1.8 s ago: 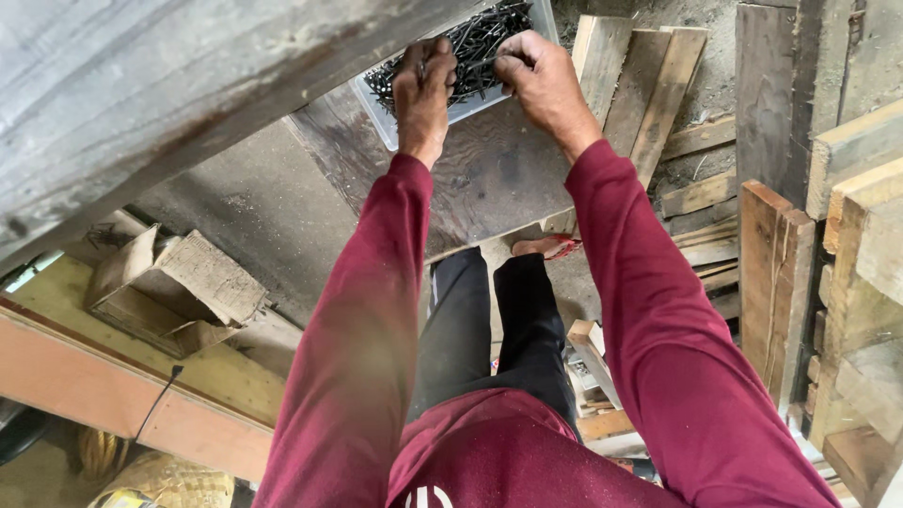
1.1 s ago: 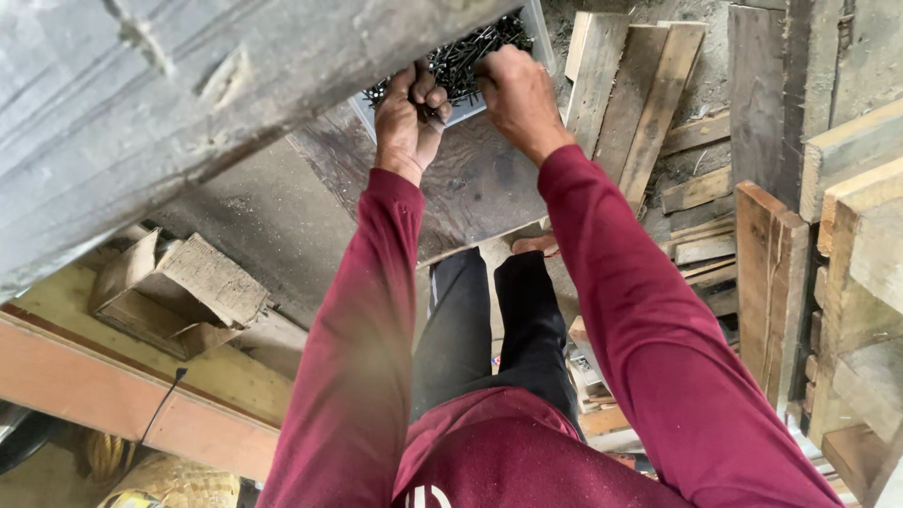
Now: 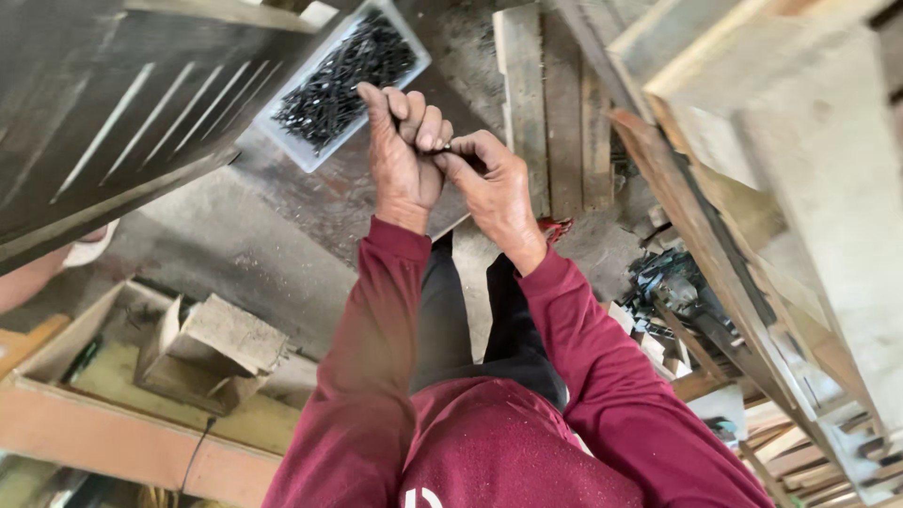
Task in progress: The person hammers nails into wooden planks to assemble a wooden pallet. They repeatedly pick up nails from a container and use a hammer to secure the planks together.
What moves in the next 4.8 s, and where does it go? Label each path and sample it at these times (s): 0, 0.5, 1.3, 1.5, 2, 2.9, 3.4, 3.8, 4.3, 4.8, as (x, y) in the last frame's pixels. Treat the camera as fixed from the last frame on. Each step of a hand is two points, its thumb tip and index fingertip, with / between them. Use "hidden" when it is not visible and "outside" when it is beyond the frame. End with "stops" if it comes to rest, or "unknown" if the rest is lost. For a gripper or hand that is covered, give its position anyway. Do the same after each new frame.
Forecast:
claw hammer with black grip: hidden outside outside outside outside outside (686, 456) (709, 452) (743, 487) outside
handful of dark nails: (427, 141) (529, 279) (773, 328) (806, 280) (810, 294) (834, 352) (841, 394) (832, 405) (809, 401) (810, 400)
left hand: (356, 89)/(399, 115) (467, 224)/(502, 256) (801, 354)/(798, 334) (836, 308)/(813, 300) (827, 304)/(831, 286) (848, 361)/(846, 351) (842, 402)/(837, 393) (818, 413)/(821, 409) (802, 413)/(811, 410) (800, 414)/(804, 407)
right hand: (444, 159)/(447, 152) (566, 340)/(571, 339) (854, 361)/(846, 353) outside/(890, 285) (843, 169)/(888, 143) (676, 456)/(680, 458) (632, 436)/(632, 437) (655, 438)/(656, 429) (675, 449)/(657, 446) (728, 497)/(704, 481)

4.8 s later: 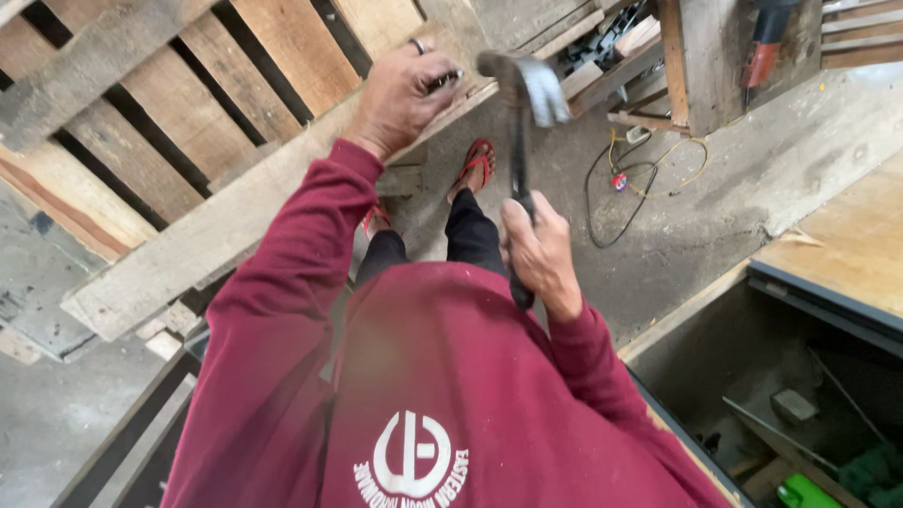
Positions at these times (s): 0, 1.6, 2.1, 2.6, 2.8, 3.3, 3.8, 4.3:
claw hammer with black grip: (519, 169) (702, 139) (578, 187) (543, 172) (778, 120) (487, 207) (493, 182) (534, 176)
handful of dark nails: (440, 82) (344, 36) (344, 44) (335, 37) (332, 44) (323, 42) (286, 69) (294, 68)
left hand: (461, 92)/(458, 83) (358, 24)/(356, 21) (356, 33)/(346, 16) (349, 26)/(348, 42) (345, 29)/(344, 39) (335, 25)/(341, 36) (291, 61)/(293, 69) (305, 57)/(305, 67)
right hand: (517, 210)/(512, 221) (605, 220)/(605, 190) (582, 203)/(584, 215) (550, 193)/(559, 205) (704, 191)/(698, 167) (497, 250)/(507, 228) (506, 219)/(525, 210) (531, 214)/(540, 215)

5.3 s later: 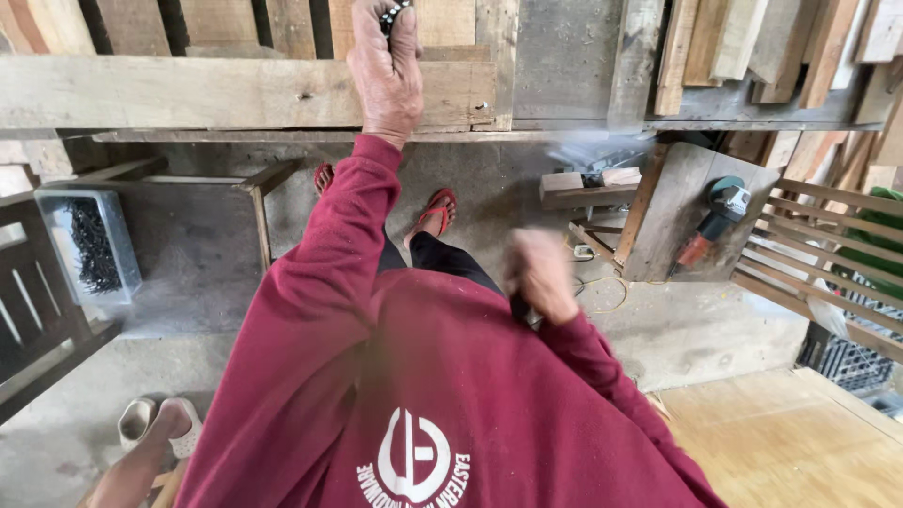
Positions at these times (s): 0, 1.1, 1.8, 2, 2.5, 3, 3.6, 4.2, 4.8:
claw hammer with black grip: (553, 219) (517, 192) (507, 179) (497, 190) (521, 175) (536, 164) (693, 233) (801, 290) (865, 315)
handful of dark nails: (391, 14) outside (411, 69) (447, 55) (454, 65) (383, 4) outside (382, 20) (374, 10)
left hand: (404, 0)/outside outside (438, 25)/(441, 27) (472, 63)/(469, 51) (478, 78)/(482, 61) outside outside outside outside
right hand: (514, 220)/(505, 230) (518, 217)/(515, 232) (484, 216)/(480, 227) (479, 216)/(479, 225) (518, 219)/(514, 232) (538, 206)/(532, 216) (669, 229)/(614, 211) (662, 213)/(629, 216) (680, 241)/(641, 217)

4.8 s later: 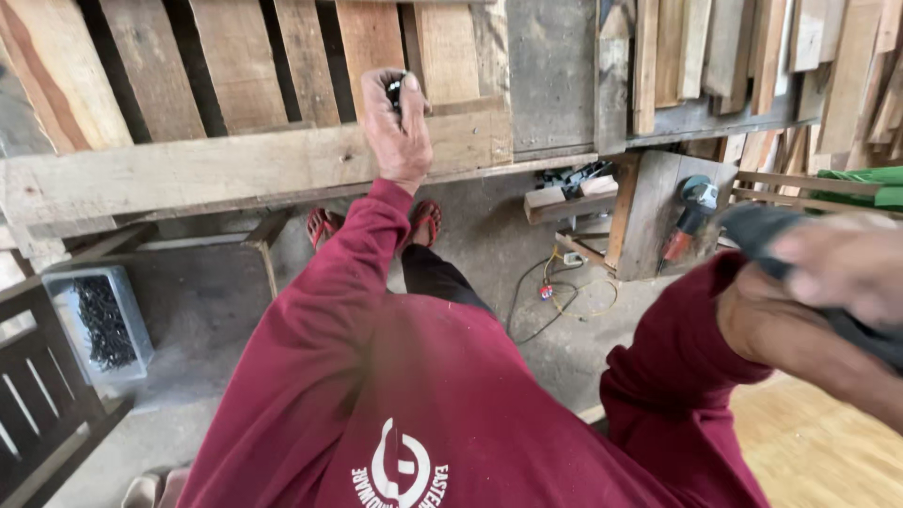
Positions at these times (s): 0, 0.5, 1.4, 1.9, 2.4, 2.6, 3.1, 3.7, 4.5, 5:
claw hammer with black grip: (854, 310) (599, 203) (278, 221) (158, 237) (132, 223) (123, 153) (152, 172) (168, 194) (138, 104) (237, 225)
handful of dark nails: (395, 90) (365, 96) outside outside outside outside outside (13, 191) (15, 200) hidden
left hand: (407, 77)/(406, 81) (385, 95)/(383, 99) outside outside outside/(0, 206) outside (10, 173)/(27, 178) (10, 169)/(26, 176) (28, 182)/(36, 191) unknown
right hand: (693, 264)/(655, 246) (558, 242)/(537, 233) (291, 266)/(307, 267) (168, 290)/(198, 286) (137, 263)/(178, 269) (146, 196)/(179, 222) (177, 195)/(186, 238) (191, 192)/(208, 240) (166, 151)/(210, 184) (252, 257)/(275, 257)

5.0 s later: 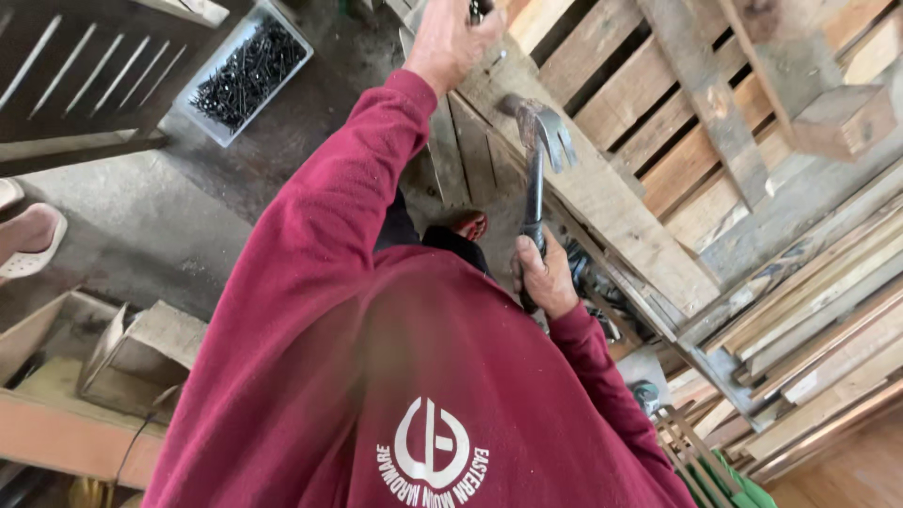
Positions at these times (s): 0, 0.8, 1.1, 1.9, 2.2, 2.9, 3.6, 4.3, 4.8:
claw hammer with black grip: (533, 198) (819, 273) (588, 147) (785, 311) (600, 160) (493, 181) (507, 193) (712, 464) (750, 453)
handful of dark nails: hidden hidden hidden outside outside (388, 35) (408, 17) outside outside
right hand: (521, 232)/(522, 240) (646, 272)/(633, 226) (576, 220)/(566, 193) (592, 250)/(585, 209) (562, 244)/(552, 226) (459, 210)/(466, 209) (474, 242)/(473, 236) (572, 315)/(562, 259) (630, 304)/(620, 259)

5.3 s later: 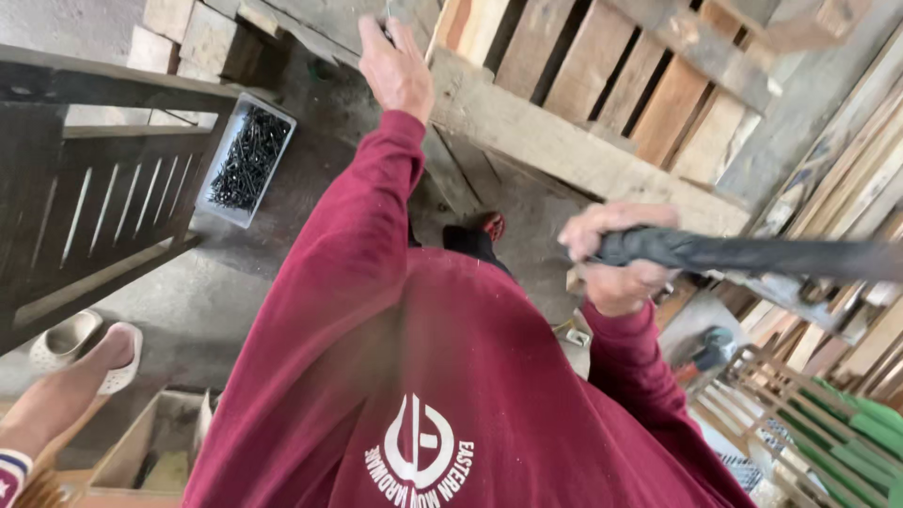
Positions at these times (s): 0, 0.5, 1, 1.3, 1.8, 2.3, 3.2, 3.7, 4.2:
claw hammer with black grip: (769, 255) (622, 248) (661, 290) (696, 280) (805, 310) (849, 339) (617, 251) (624, 262) (755, 300)
handful of dark nails: (388, 28) (493, 99) (611, 176) (610, 171) (613, 88) (610, 78) (581, 185) (583, 181) (562, 140)
left hand: (390, 22)/(388, 29) (517, 98)/(512, 97) (629, 183)/(636, 174) (623, 172)/(635, 162) (622, 93)/(625, 82) (624, 83)/(613, 74) (600, 153)/(590, 157) (599, 183)/(604, 173) (589, 141)/(579, 146)
right hand: (629, 266)/(598, 231) (581, 290)/(576, 285) (637, 323)/(622, 314) (676, 324)/(659, 313) (758, 339)/(746, 312) (792, 368)/(791, 340) (602, 285)/(596, 285) (610, 303)/(602, 305) (739, 336)/(691, 324)

